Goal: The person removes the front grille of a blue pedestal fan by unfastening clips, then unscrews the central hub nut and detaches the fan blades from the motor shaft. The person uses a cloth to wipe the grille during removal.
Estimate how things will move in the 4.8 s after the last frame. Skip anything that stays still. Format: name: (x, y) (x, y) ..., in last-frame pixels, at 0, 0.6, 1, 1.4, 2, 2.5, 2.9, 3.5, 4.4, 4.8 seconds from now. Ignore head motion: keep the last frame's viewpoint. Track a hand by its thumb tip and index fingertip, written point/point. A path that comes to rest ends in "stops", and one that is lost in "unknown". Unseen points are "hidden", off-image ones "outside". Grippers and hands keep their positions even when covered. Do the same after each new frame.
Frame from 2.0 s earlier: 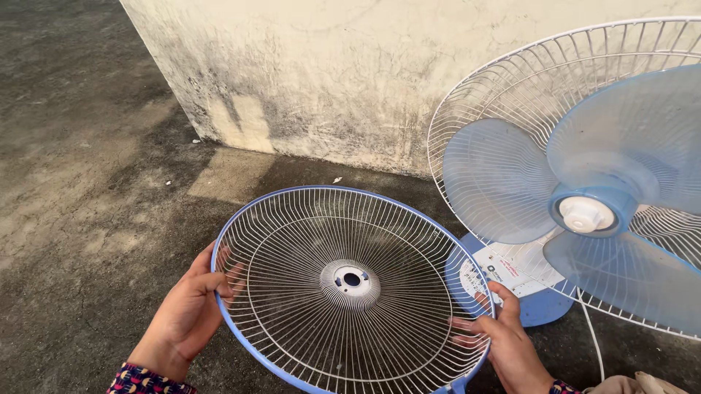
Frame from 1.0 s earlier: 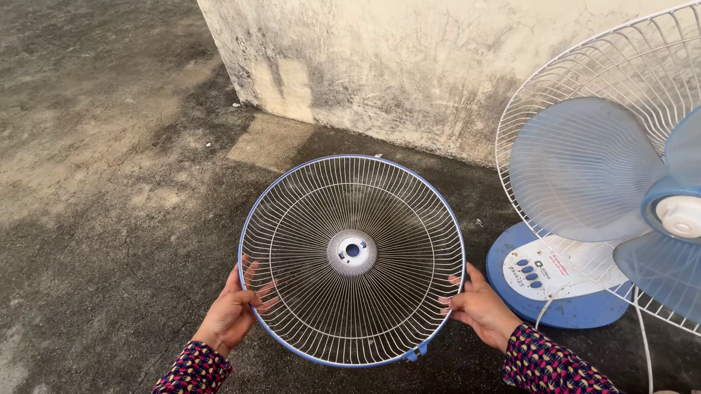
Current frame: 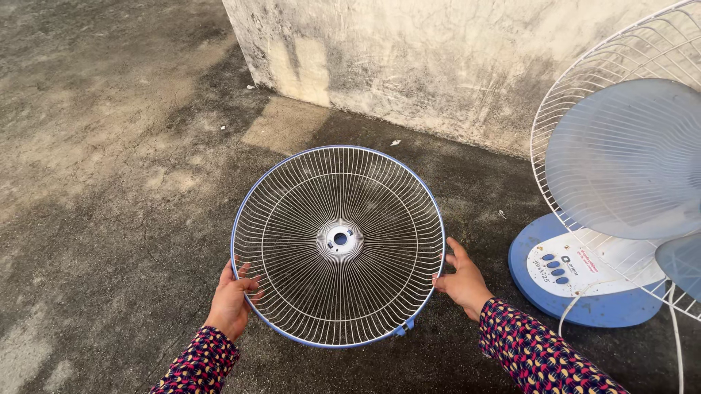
blue-rimmed round wire fan grille: (340, 242) (519, 273) stops
beige cloth: outside outside outside outside outside outside (627, 316) (597, 290) (571, 291) (615, 292)
blue and white fan body with rear guard: (646, 208) (646, 208) (646, 208) (646, 208) (646, 208) (646, 208) (689, 210) outside outside outside
translucent blue fan blades: (657, 186) (657, 186) (657, 186) (657, 186) (657, 186) (657, 186) outside outside outside outside
left hand: (252, 287)/(238, 257) (404, 281)/(398, 214) (567, 391)/(611, 322) outside/(670, 358) outside (682, 288)/(673, 260) (648, 255)/(655, 246) (645, 185)/(639, 95) (619, 94)/(599, 109) outside/(673, 125)
right hand: (434, 281)/(452, 239) (501, 310)/(514, 263) outside/(676, 372) outside outside outside outside outside outside outside

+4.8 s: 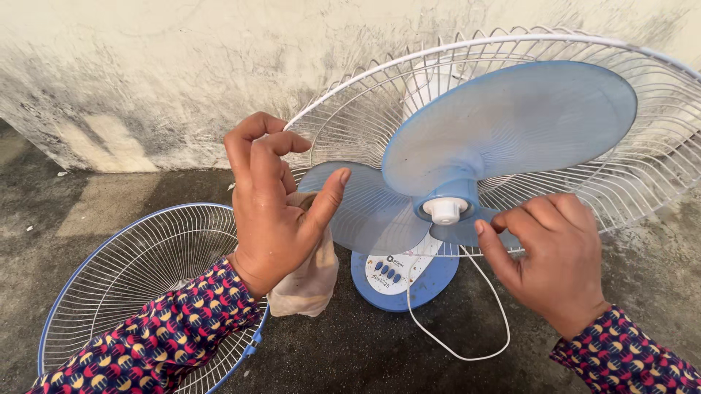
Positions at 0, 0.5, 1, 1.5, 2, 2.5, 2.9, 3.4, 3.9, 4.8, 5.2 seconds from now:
beige cloth: (307, 279) (333, 308) (384, 290) (361, 297) (374, 288) (367, 306) (372, 300) (373, 308) (376, 301) stops
blue and white fan body with rear guard: (449, 186) (449, 177) (453, 162) (456, 153) (453, 148) (451, 153) (442, 155) stops
translucent blue fan blades: (447, 192) (442, 186) (450, 168) (455, 173) (457, 174) (461, 182) stops
white plastic hub nut: (444, 211) (440, 204) (449, 186) (453, 189) (448, 195) (457, 202) (452, 203) (453, 202) (452, 203) stops
left hand: (342, 175)/(297, 142) (402, 212)/(405, 177) (429, 196)/(445, 158) (423, 194)/(452, 147) (424, 196)/(444, 149) (434, 215)/(445, 157) (423, 206)/(440, 156) (423, 206)/(440, 156) (423, 209)/(439, 156) (418, 208)/(437, 156) (412, 209)/(435, 156)
right hand: (480, 228)/(501, 229) (451, 212)/(416, 225) (452, 185)/(434, 202) (441, 194)/(439, 210) (460, 190)/(430, 213) (450, 202)/(430, 212) (460, 209)/(442, 224) (452, 210)/(439, 221) (454, 206)/(439, 218) (453, 206)/(437, 221) (465, 206)/(443, 227)

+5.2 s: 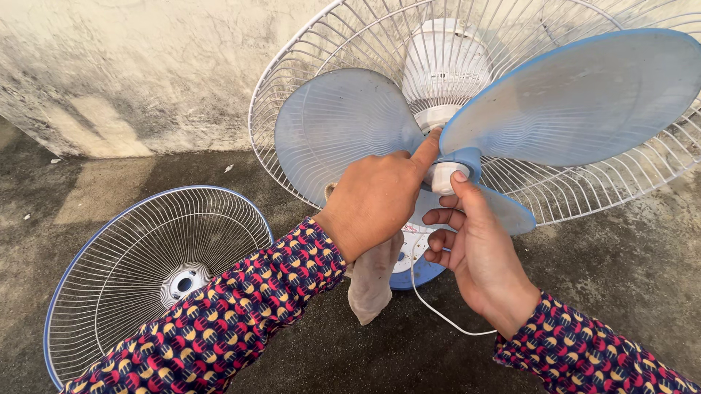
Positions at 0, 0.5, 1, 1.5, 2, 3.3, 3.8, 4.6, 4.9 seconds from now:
left hand: (409, 185)/(432, 127) (411, 186)/(431, 129) (410, 189)/(432, 130) (411, 187)/(432, 129) (409, 186)/(430, 130) (408, 191)/(427, 131) (411, 194)/(428, 131) (405, 189)/(424, 136) (418, 199)/(412, 167)
right hand: (464, 180)/(441, 203) (458, 185)/(440, 205) (465, 185)/(432, 206) (464, 184)/(438, 203) (463, 184)/(436, 202) (460, 184)/(424, 203) (463, 183)/(422, 205) (467, 198)/(444, 213) (434, 207)/(451, 202)

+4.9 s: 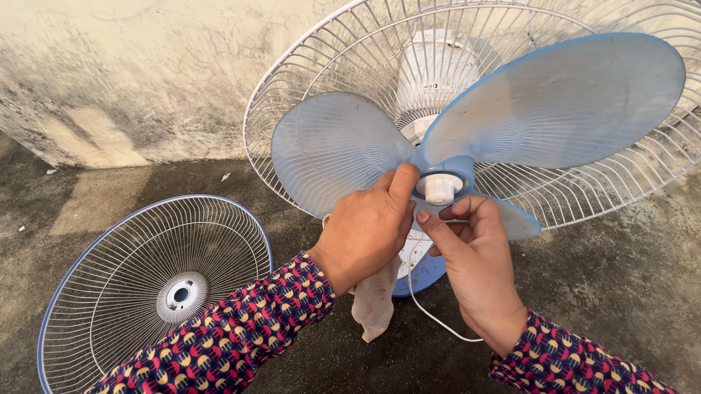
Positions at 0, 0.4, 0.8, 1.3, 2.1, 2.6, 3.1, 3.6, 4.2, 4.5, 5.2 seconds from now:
beige cloth: (376, 295) (379, 291) (391, 303) (384, 307) (373, 290) (363, 308) (372, 329) (438, 355) (421, 358) (412, 360) (410, 355)
blue and white fan body with rear guard: (423, 129) (423, 129) (440, 126) (453, 132) (451, 132) (417, 133) (436, 137) (491, 158) (472, 155) stops
translucent blue fan blades: (444, 166) (444, 163) (437, 161) (441, 160) (450, 160) (455, 165) (481, 167) (541, 173) (516, 170) (521, 171) (515, 172)
white plastic hub nut: (440, 189) (447, 186) (438, 184) (437, 187) (447, 190) (453, 189) (480, 192) (550, 201) (528, 199) (535, 200) (525, 200)
left hand: (415, 206)/(408, 176) (452, 212)/(431, 186) (433, 239)/(449, 202) (417, 199)/(433, 151) (420, 181)/(428, 163) (420, 193)/(412, 169) (443, 216)/(445, 171) (526, 223)/(525, 178) (515, 218)/(507, 163) (494, 253)/(505, 167) (483, 253)/(500, 170)
right hand: (430, 215)/(448, 210) (472, 208)/(483, 177) (470, 208)/(473, 192) (444, 185)/(442, 202) (460, 191)/(460, 196) (437, 195)/(471, 187) (469, 203)/(501, 185) (533, 226)/(565, 207) (520, 208)/(533, 201) (565, 207)/(533, 223) (533, 205)/(536, 202)

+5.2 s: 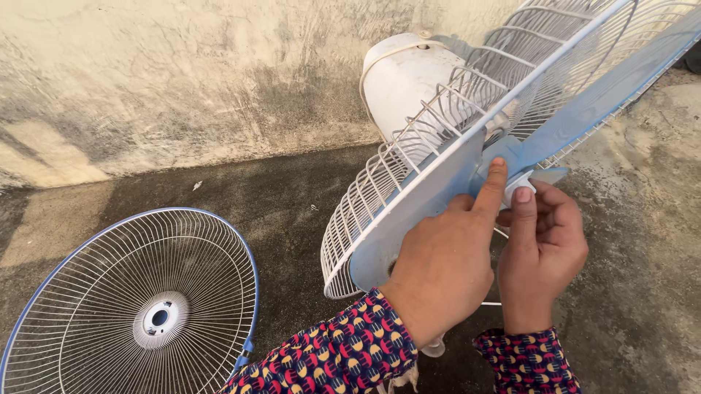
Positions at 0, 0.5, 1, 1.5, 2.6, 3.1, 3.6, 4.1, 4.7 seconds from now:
beige cloth: (414, 367) (413, 357) (412, 363) (397, 367) (342, 328) (318, 373) (310, 382) stops
translucent blue fan blades: (502, 159) (497, 159) (484, 167) (479, 179) stops
white plastic hub nut: (517, 189) (515, 217) (486, 248) (465, 262) (407, 250) (354, 304) (277, 343) (315, 317) (308, 314)
left hand: (480, 250)/(492, 161) (468, 257)/(489, 161) (476, 255)/(491, 175) (458, 295)/(459, 244) (394, 272)/(415, 227) (352, 355)/(356, 272) (272, 378)/(256, 325) (286, 393)/(275, 368) (281, 371)/(292, 346)
right hand: (526, 194)/(527, 189) (562, 202)/(517, 219) (509, 230)/(472, 208) (514, 241)/(468, 235) (446, 243)/(417, 216) (398, 288)/(372, 267) (301, 320)/(292, 321) (328, 307)/(325, 307) (322, 308)/(324, 308)

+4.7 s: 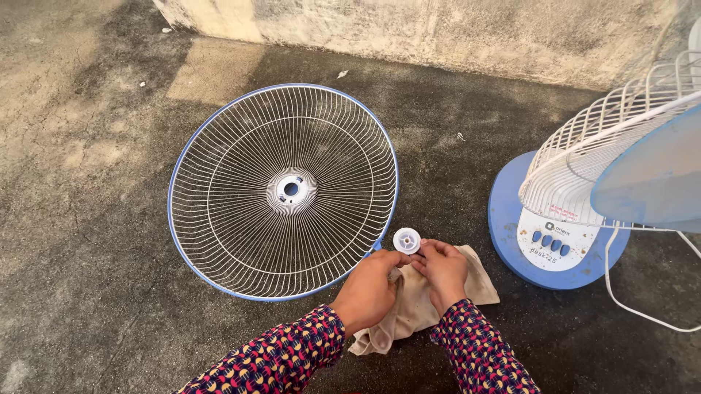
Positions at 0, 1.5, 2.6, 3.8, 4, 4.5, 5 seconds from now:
blue and white fan body with rear guard: (613, 175) (681, 120) (674, 61) hidden hidden hidden hidden
translucent blue fan blades: (657, 177) (673, 154) (622, 98) outside outside outside outside
left hand: (395, 281)/(408, 263) (539, 255)/(492, 225) (532, 219)/(479, 195) outside outside outside outside
right hand: (424, 241)/(423, 242) (561, 254)/(559, 258) (536, 240)/(534, 232) outside outside outside outside

